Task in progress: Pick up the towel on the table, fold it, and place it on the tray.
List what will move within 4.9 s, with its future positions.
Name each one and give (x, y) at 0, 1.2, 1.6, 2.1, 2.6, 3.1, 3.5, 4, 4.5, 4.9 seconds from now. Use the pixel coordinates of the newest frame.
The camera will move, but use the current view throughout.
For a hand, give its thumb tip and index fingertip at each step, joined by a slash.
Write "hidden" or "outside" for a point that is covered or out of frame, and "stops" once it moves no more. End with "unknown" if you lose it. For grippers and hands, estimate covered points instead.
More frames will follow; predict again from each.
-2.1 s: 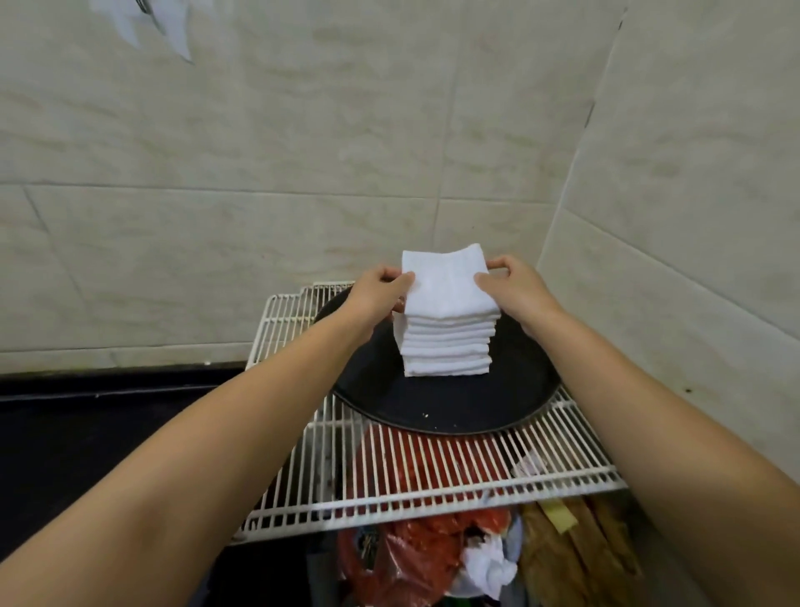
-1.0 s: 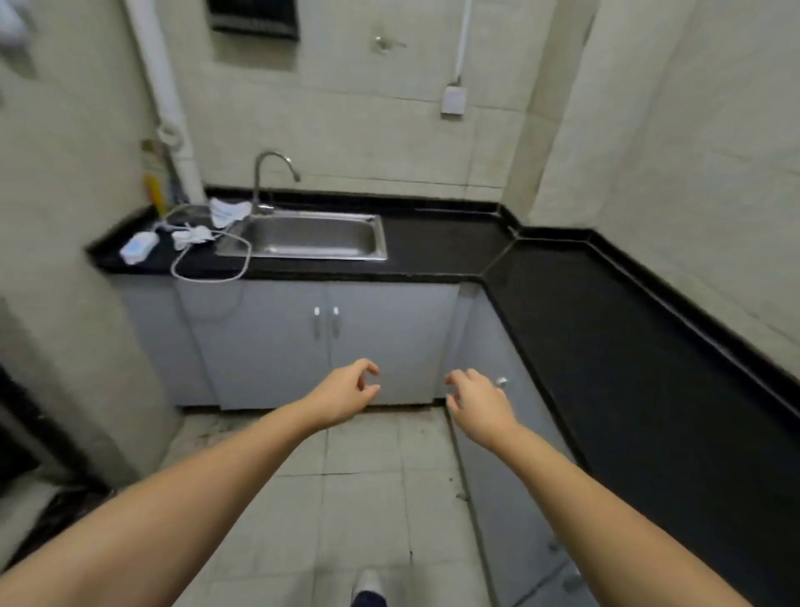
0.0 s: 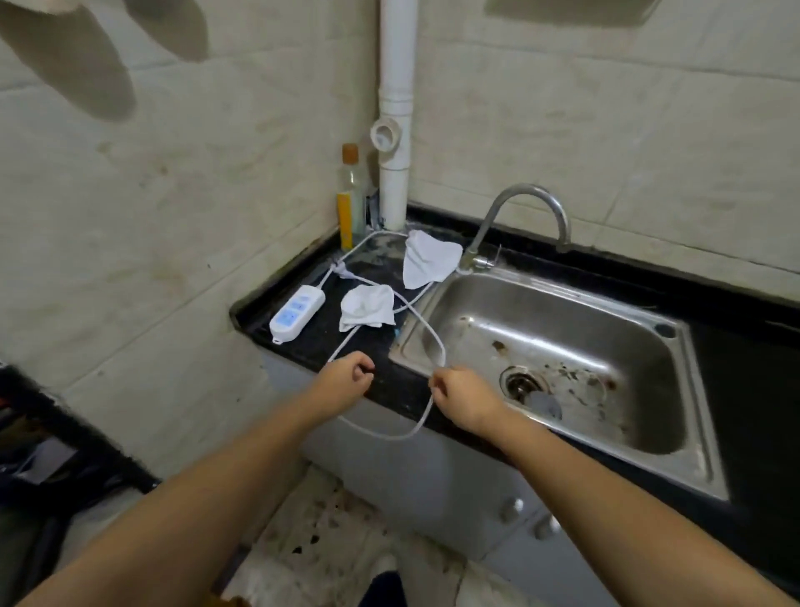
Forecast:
white towel: (368, 305) (525, 268) outside outside outside outside outside outside outside outside
left hand: (368, 377)/(372, 371) (532, 259)/(532, 243) (763, 300)/(741, 312) outside outside outside outside (783, 448)/(768, 442) (796, 491)/(747, 443) outside
right hand: (435, 386)/(434, 389) (541, 256)/(541, 258) outside outside outside outside outside outside (783, 463)/(772, 446) outside

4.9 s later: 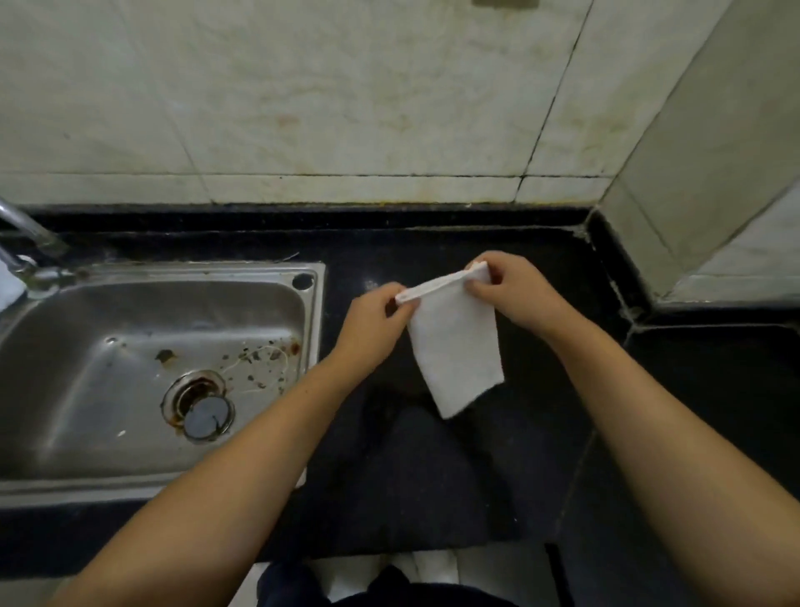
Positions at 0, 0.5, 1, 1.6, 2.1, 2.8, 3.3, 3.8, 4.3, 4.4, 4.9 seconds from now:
white towel: (454, 342) (446, 404) (445, 391) (458, 390) outside hidden hidden hidden hidden hidden hidden
left hand: (414, 301)/(413, 312) (421, 437)/(406, 456) (419, 358)/(409, 361) (432, 374)/(428, 373) outside unknown
right hand: (464, 280)/(460, 275) (475, 457)/(472, 453) (469, 362)/(472, 351) (483, 386)/(489, 387) outside unknown

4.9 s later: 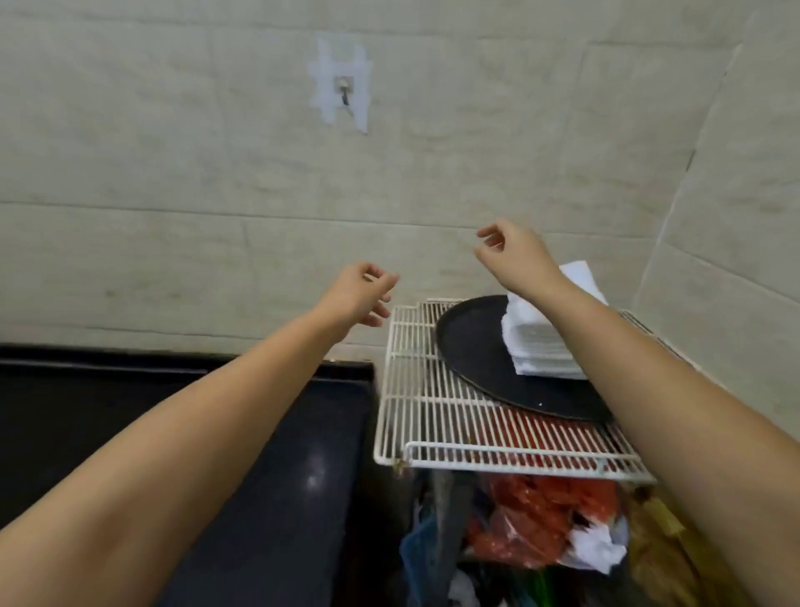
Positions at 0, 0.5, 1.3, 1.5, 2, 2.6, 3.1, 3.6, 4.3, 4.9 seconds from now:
left hand: (395, 274)/(387, 281) outside unknown
right hand: (478, 248)/(478, 238) outside unknown

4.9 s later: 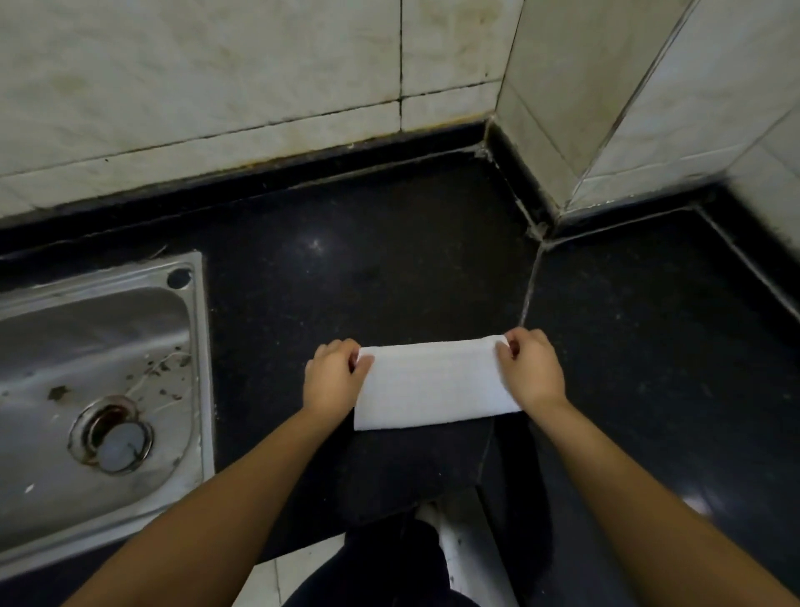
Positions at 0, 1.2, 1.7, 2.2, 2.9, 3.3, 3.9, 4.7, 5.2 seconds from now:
white towel: (436, 382) (376, 264) (376, 353) (379, 344) (443, 349) outside hidden hidden hidden
left hand: (367, 353)/(360, 363) (332, 272)/(337, 274) (349, 361)/(350, 369) (343, 324)/(324, 321) (404, 329)/(382, 295) outside unknown
right hand: (502, 340)/(502, 343) (406, 253)/(399, 250) (410, 348)/(402, 346) (400, 312)/(418, 303) (471, 351)/(469, 331) outside unknown

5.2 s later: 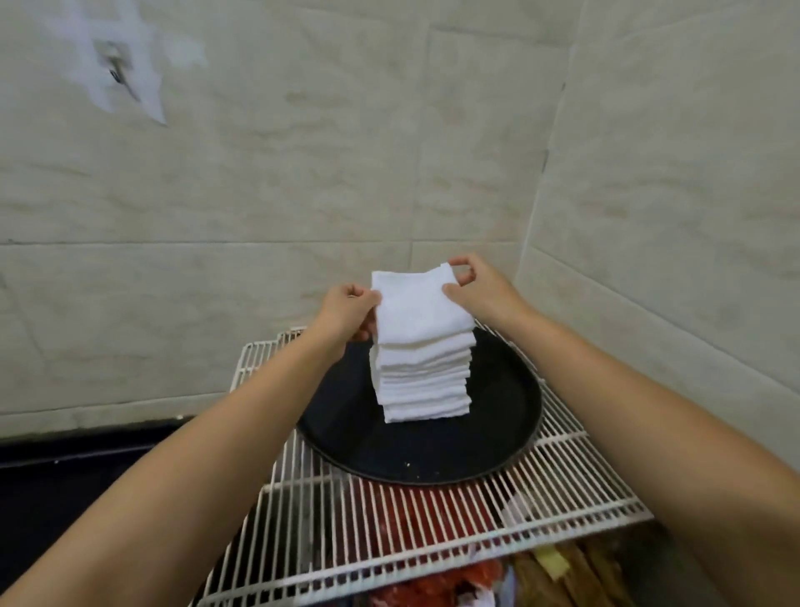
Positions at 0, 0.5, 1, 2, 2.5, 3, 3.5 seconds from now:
left hand: (378, 294)/(373, 303) (344, 330)/(344, 357) (376, 318)/(408, 335) (416, 315)/(422, 338) (418, 318)/(433, 350) (412, 318)/(407, 339) (378, 330)/(410, 342)
right hand: (444, 284)/(447, 261) (467, 305)/(449, 317) (456, 313)/(420, 337) (481, 364)/(510, 374) (481, 365)/(509, 380) (495, 348)/(513, 366) (490, 324)/(452, 336)

